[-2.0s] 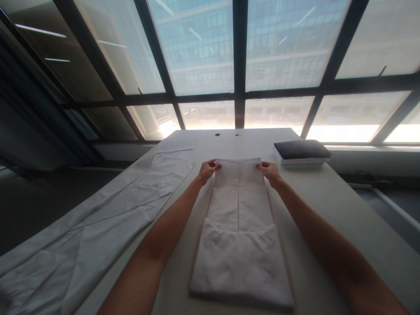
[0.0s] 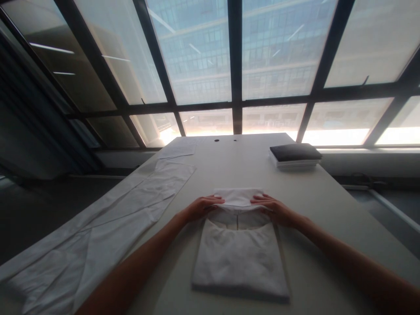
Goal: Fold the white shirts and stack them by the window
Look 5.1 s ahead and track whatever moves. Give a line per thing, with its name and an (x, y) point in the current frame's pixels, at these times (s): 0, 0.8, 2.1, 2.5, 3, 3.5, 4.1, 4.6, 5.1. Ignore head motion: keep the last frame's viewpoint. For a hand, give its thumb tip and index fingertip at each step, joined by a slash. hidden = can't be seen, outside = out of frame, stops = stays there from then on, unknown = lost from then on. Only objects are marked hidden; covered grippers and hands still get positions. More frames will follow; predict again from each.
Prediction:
white shirt: (239, 236) (239, 236) (239, 235) (238, 235) (240, 237) (236, 228) (247, 212) (245, 211) (249, 212)
left hand: (218, 209)/(225, 204) (244, 203)/(248, 198) (223, 203)/(228, 192) (218, 205)/(223, 195) (213, 237)/(223, 220) (218, 234)/(222, 218) (237, 213)/(243, 204) (244, 203)/(242, 193) (252, 206)/(251, 192)
right hand: (259, 211)/(249, 206) (254, 206)/(247, 209) (266, 193)/(259, 184) (258, 214)/(247, 202) (270, 246)/(254, 231) (267, 263)/(253, 257) (271, 201)/(266, 192) (250, 217)/(247, 203) (280, 195)/(279, 192)

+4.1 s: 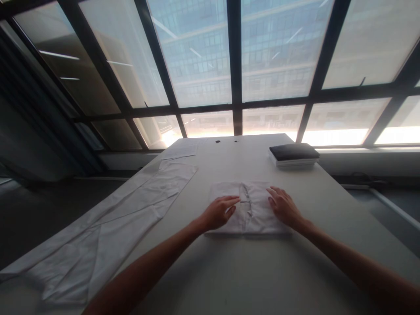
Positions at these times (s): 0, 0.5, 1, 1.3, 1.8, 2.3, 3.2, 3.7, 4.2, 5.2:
white shirt: (248, 208) (246, 208) (249, 209) (251, 208) (251, 206) (247, 201) (236, 207) (224, 210) (223, 207) (224, 206)
left hand: (238, 209)/(243, 200) (245, 200)/(243, 191) (252, 203)/(251, 190) (251, 203)/(251, 191) (249, 191)/(247, 187) (251, 218)/(247, 203) (234, 206)/(235, 199) (216, 191)/(220, 193) (219, 203)/(220, 190) (227, 191)/(230, 182)
right hand: (270, 198)/(266, 190) (251, 213)/(248, 201) (279, 192)/(278, 190) (274, 194)/(275, 196) (269, 194)/(265, 185) (260, 188)/(255, 180) (231, 182)/(231, 174) (225, 192)/(224, 185) (244, 231)/(228, 211) (220, 220)/(221, 201)

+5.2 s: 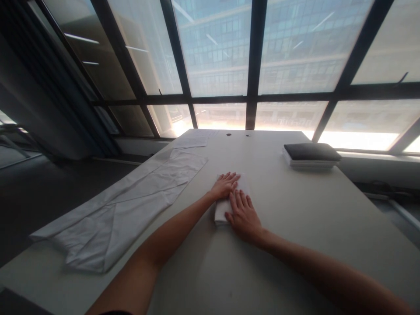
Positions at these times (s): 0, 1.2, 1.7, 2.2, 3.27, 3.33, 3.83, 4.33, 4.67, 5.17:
white shirt: (231, 199) (245, 196) (244, 195) (247, 195) (242, 197) (242, 197) (239, 194) (240, 191) (245, 187) (245, 178)
left hand: (236, 185)/(238, 176) (244, 185)/(246, 178) (231, 179)/(230, 173) (244, 188)/(248, 179) (212, 177)/(216, 175) (213, 177)/(216, 176) (224, 187)/(224, 181) (231, 188)/(230, 186) (234, 186)/(232, 176) (231, 176)/(227, 163)
right hand: (227, 213)/(230, 194) (245, 194)/(252, 182) (257, 209)/(270, 196) (255, 184)/(258, 175) (279, 185)/(279, 181) (279, 186)/(279, 181) (258, 199)/(260, 187) (259, 199)/(260, 187) (267, 190)/(274, 179) unknown

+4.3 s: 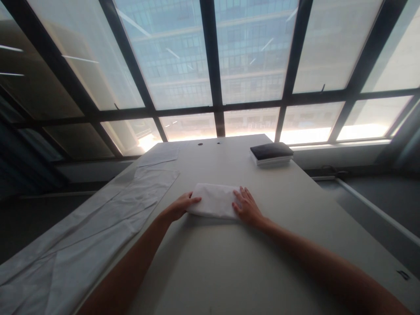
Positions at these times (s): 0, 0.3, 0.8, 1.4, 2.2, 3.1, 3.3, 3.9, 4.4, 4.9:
white shirt: (215, 200) (220, 195) (216, 186) (242, 183) (270, 145) (272, 148) stops
left hand: (204, 199)/(204, 197) (206, 197)/(205, 186) (201, 188)/(197, 175) (225, 191)/(220, 184) (260, 146)/(256, 145) (235, 175)/(236, 168) (232, 182)/(234, 179) (229, 188)/(233, 186) (229, 188)/(230, 188) (210, 183)/(212, 180)
right hand: (234, 204)/(234, 191) (240, 193)/(245, 182) unknown

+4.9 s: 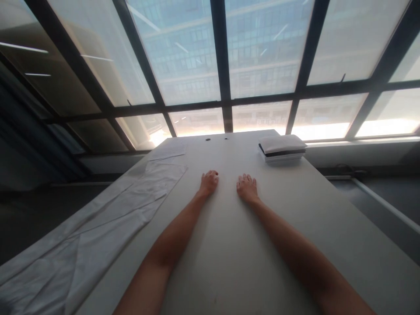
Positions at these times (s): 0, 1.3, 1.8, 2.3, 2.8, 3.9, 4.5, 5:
white shirt: (98, 227) (117, 230) (157, 219) (201, 196) (217, 187) (210, 188) (214, 191) (216, 196)
left hand: (216, 178)/(218, 175) (156, 220)/(159, 208) (201, 214)/(200, 202) (235, 189)/(231, 180) unknown
right hand: (238, 183)/(239, 177) (237, 186)/(239, 180) (238, 185)/(239, 180) (238, 179)/(237, 175) (247, 175)/(244, 172) (231, 187)/(231, 179) (232, 188)/(232, 180) (238, 196)/(237, 186)

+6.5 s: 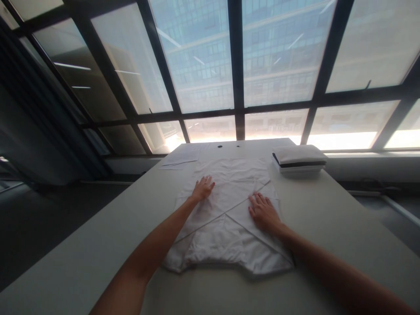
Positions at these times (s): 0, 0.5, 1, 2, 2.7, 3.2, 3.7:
white shirt: (228, 206) (231, 206) (225, 208) (226, 209) (223, 214) stops
left hand: (213, 184)/(212, 178) (225, 196)/(227, 189) (224, 236)/(228, 232) (208, 249)/(207, 241) (226, 250)/(230, 254) (231, 262)/(237, 231) (230, 260)/(236, 233)
right hand: (251, 207)/(249, 196) (252, 206)/(257, 194) (252, 207)/(256, 195) (250, 211)/(246, 200) (229, 292)/(214, 241) (226, 274)/(222, 232) (237, 219)/(234, 224)

